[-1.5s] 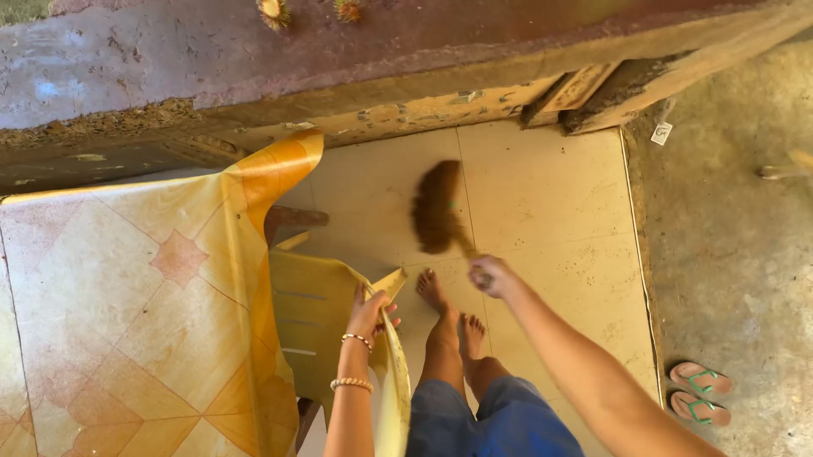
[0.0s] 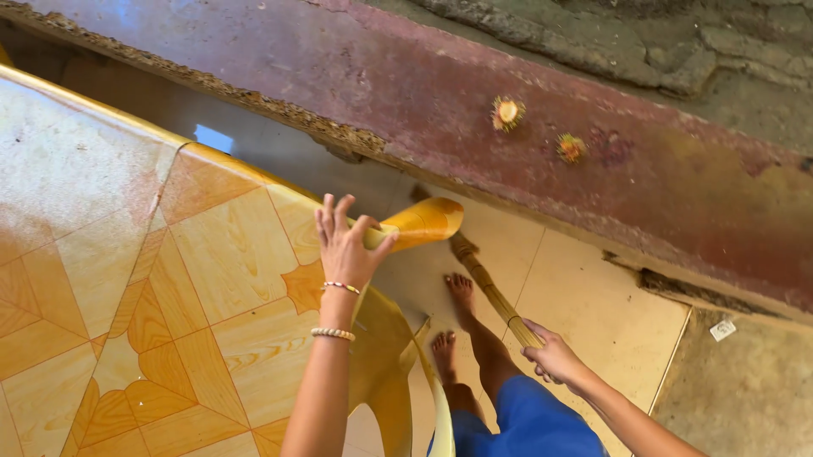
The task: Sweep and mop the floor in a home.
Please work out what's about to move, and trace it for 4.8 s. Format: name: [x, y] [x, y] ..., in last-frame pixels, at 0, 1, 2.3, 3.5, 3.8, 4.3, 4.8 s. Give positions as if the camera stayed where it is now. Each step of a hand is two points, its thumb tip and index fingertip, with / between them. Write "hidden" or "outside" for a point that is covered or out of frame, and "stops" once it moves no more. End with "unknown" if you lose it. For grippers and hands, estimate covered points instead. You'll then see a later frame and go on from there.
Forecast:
soft grass broom with yellow handle: [478, 272] hidden [330, 187] [277, 165] [235, 145] [294, 178] [328, 187]
yellow patterned vinyl tablecloth: [171, 292] [114, 267] [143, 240] [107, 269] [110, 261] [122, 265] [130, 259]
left hand: [394, 234]/[374, 222] [384, 216]/[366, 222] [377, 227]/[373, 209] [328, 199]/[319, 207] stops
right hand: [525, 350]/[526, 316] [382, 221]/[382, 217] [393, 211]/[387, 211] [328, 192]/[326, 181] [267, 164]/[272, 158] [342, 197]/[338, 204] [365, 223]/[371, 215]

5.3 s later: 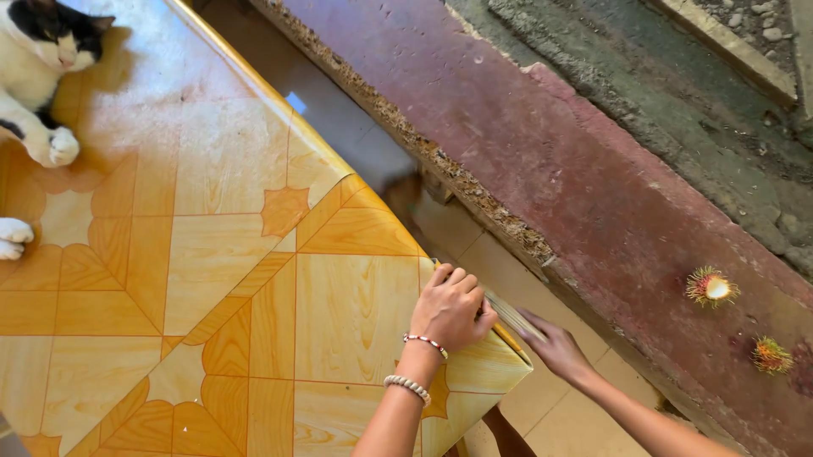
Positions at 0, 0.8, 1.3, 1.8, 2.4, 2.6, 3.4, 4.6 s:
soft grass broom with yellow handle: [429, 246] [386, 177] [463, 271] [433, 245] [522, 319] [553, 359] [593, 402] [567, 453]
yellow patterned vinyl tablecloth: [222, 273] [216, 271] [227, 280] [234, 287] [281, 320] [302, 322] [366, 369] [402, 371]
right hand: [523, 334]/[522, 312] [409, 198]/[415, 195] [530, 343]/[537, 331] [506, 347]/[512, 367] [570, 400]/[573, 379] [604, 456]/[608, 427] outside outside

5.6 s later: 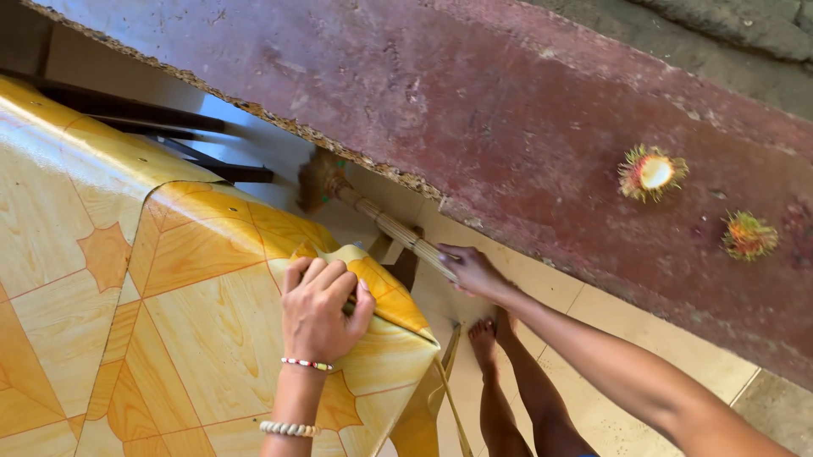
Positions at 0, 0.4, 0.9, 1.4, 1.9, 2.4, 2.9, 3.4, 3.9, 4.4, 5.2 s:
soft grass broom with yellow handle: [371, 211] [313, 226] [359, 221] [316, 229] [398, 212] [515, 251] [627, 334] [615, 396] [571, 318] [708, 404] [681, 422]
yellow patterned vinyl tablecloth: [165, 311] [160, 286] [144, 272] [117, 284] [126, 308] [183, 353] [235, 399] [270, 399] [330, 365] [632, 416] [632, 416]
left hand: [363, 281]/[351, 295] [360, 283]/[348, 296] [357, 285]/[345, 296] [354, 285]/[342, 296] [356, 288]/[344, 301] [359, 287]/[349, 297] [366, 288]/[356, 298] [365, 280]/[349, 291] [349, 269]/[347, 270] [718, 392]/[749, 359] outside
right hand: [441, 260]/[437, 245] [356, 236]/[354, 225] [405, 237]/[418, 241] [389, 267]/[385, 245] [458, 247]/[453, 236] [600, 315]/[592, 299] [711, 431]/[706, 413] outside [614, 386]/[612, 369] outside outside

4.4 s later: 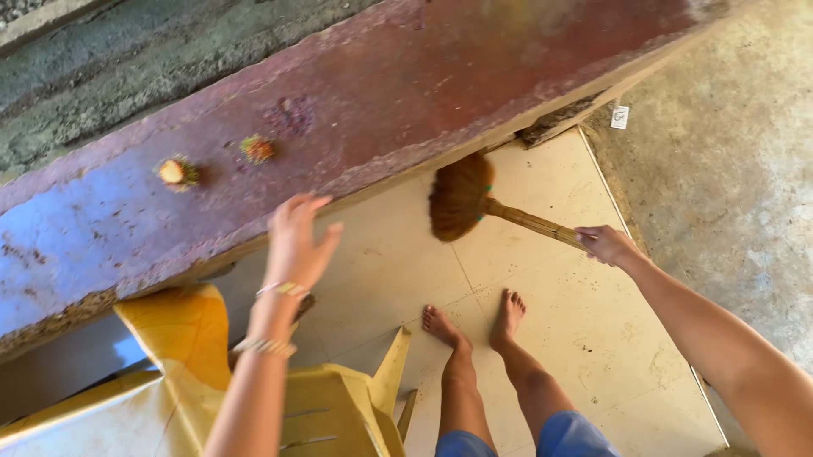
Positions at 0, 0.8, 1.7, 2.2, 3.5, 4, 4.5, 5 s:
soft grass broom with yellow handle: [508, 213] [492, 242] [546, 271] [571, 244] [752, 159] [695, 143] [741, 174] [730, 386]
left hand: [335, 229]/[323, 200] [505, 169]/[497, 89] [517, 175]/[493, 90] [517, 174]/[492, 91] [506, 180]/[478, 99] [482, 185]/[461, 111] [704, 111]/[733, 70] [739, 96]/[740, 92]
right hand: [576, 236]/[576, 232] [549, 276]/[541, 267] [618, 397]/[601, 374] [605, 265]/[597, 269] [791, 246]/[775, 227] [714, 171]/[685, 174] [707, 254]/[696, 252] [647, 403]/[671, 420]

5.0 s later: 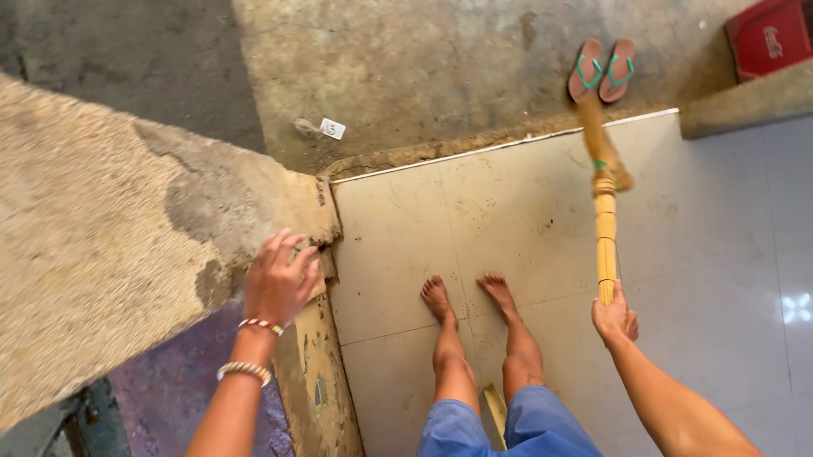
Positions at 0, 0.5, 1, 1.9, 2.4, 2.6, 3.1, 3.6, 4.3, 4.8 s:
soft grass broom with yellow handle: [605, 208] [543, 244] [526, 239] [423, 216] [426, 186] [520, 180] [650, 173] [485, 165] [561, 151] [362, 181]
left hand: [314, 263]/[311, 249] [305, 266]/[299, 258] [304, 274]/[295, 272] [306, 274]/[290, 271] [308, 276]/[291, 273] [308, 278]/[291, 276] [292, 290]/[280, 290] [287, 301]/[277, 299] [296, 271]/[281, 277] [298, 276]/[284, 280]
right hand: [597, 302]/[620, 280] [524, 286]/[533, 288] [555, 322]/[557, 295] [409, 254]/[416, 243] [473, 264]/[471, 236] [556, 280]/[560, 250] [630, 208]/[634, 211] [510, 222]/[505, 211] [577, 204]/[579, 201] [381, 224]/[383, 218]

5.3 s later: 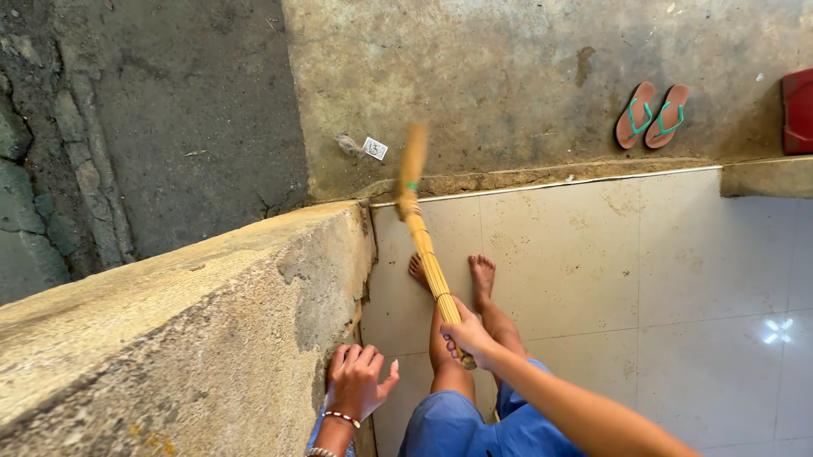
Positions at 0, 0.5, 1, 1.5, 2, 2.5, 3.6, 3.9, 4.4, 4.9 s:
soft grass broom with yellow handle: [419, 235] [385, 217] [597, 254] [517, 277] [437, 218] [491, 302] outside outside outside outside
left hand: [394, 364]/[378, 365] [395, 365]/[378, 365] [395, 357]/[383, 360] [386, 355]/[374, 355] [373, 350]/[365, 346] [458, 352]/[457, 320] outside outside outside outside
right hand: [442, 330]/[442, 298] [427, 297]/[423, 267] [592, 361]/[611, 326] [509, 324]/[509, 316] [480, 295]/[468, 271] [518, 383]/[499, 339] unknown

